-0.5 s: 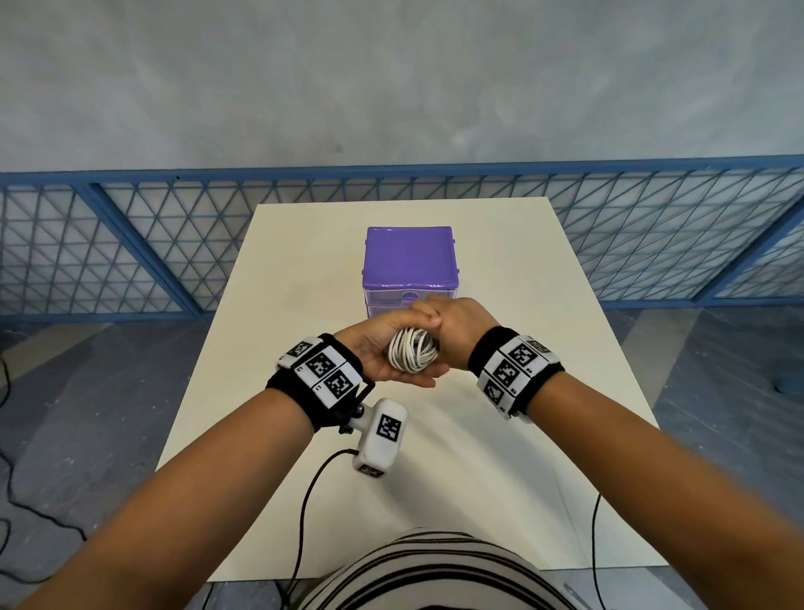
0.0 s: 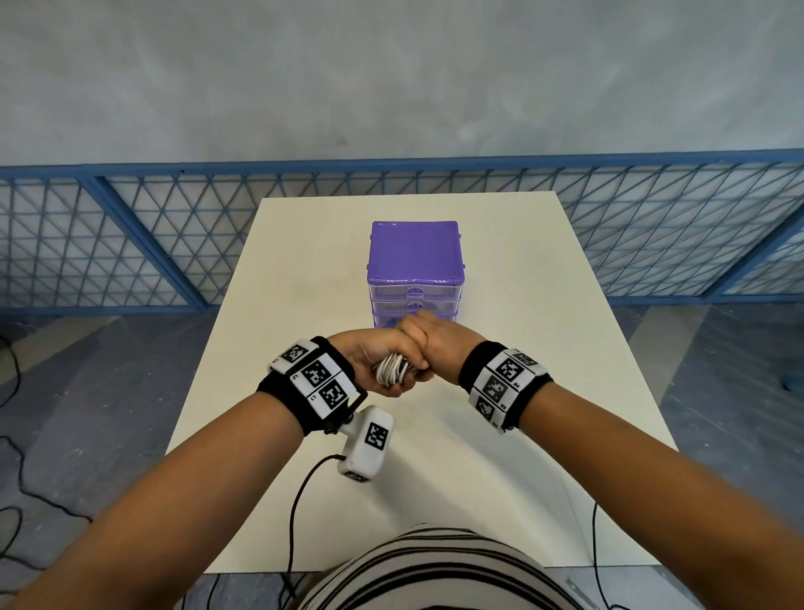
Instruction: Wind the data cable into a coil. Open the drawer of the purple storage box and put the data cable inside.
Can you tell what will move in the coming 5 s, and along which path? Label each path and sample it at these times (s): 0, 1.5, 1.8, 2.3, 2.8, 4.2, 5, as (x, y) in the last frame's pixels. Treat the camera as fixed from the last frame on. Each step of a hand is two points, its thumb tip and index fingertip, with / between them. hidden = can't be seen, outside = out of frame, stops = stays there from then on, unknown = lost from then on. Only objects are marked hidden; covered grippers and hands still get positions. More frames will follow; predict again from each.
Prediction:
white data cable: (393, 369) (385, 321) (390, 331) (405, 321) (417, 308) (439, 307) (429, 306)
clear plastic drawer with purple handle: (416, 293) (415, 306) (422, 326) stops
left hand: (421, 374)/(422, 366) (404, 339)/(402, 324) (410, 349)/(406, 336) (421, 334)/(417, 326) (434, 324)/(414, 316) (421, 292)/(386, 289) (411, 285)/(396, 290)
right hand: (411, 352)/(396, 334) (412, 329)/(406, 337) (419, 360)/(412, 373) (462, 345)/(469, 332) (461, 306)/(459, 270) (455, 298)/(433, 271) (452, 298)/(433, 270)

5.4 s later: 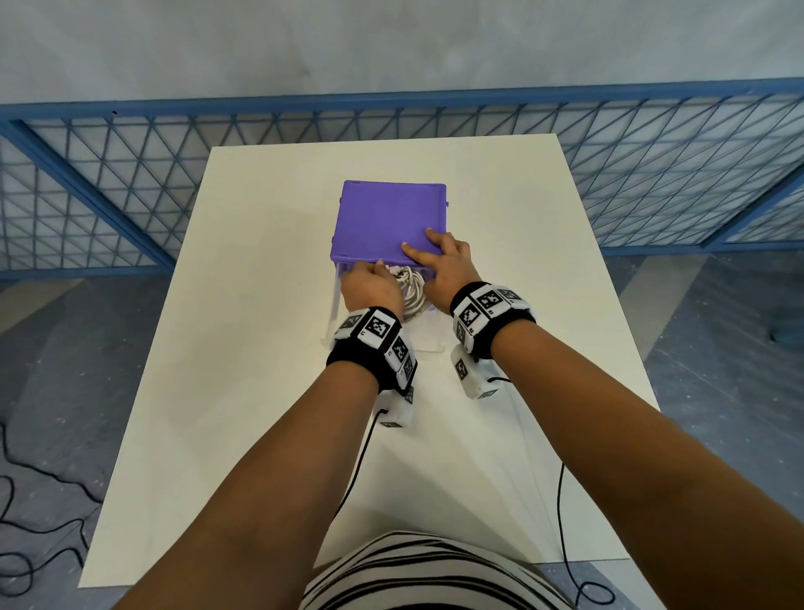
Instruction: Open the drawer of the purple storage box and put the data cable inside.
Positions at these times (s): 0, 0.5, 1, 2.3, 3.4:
white data cable: (406, 289) (410, 289) (403, 292) (399, 272) hidden
clear plastic drawer with purple handle: (388, 314) (388, 314) (388, 312) (392, 288) (390, 277)
left hand: (380, 261)/(379, 269) (418, 290)/(412, 258) (441, 348)/(410, 284) (380, 297)/(373, 289) (390, 272)/(394, 282)
right hand: (426, 277)/(406, 245) (420, 276)/(406, 245) (431, 279)/(407, 244) (428, 244)/(444, 221) (439, 240)/(449, 222)

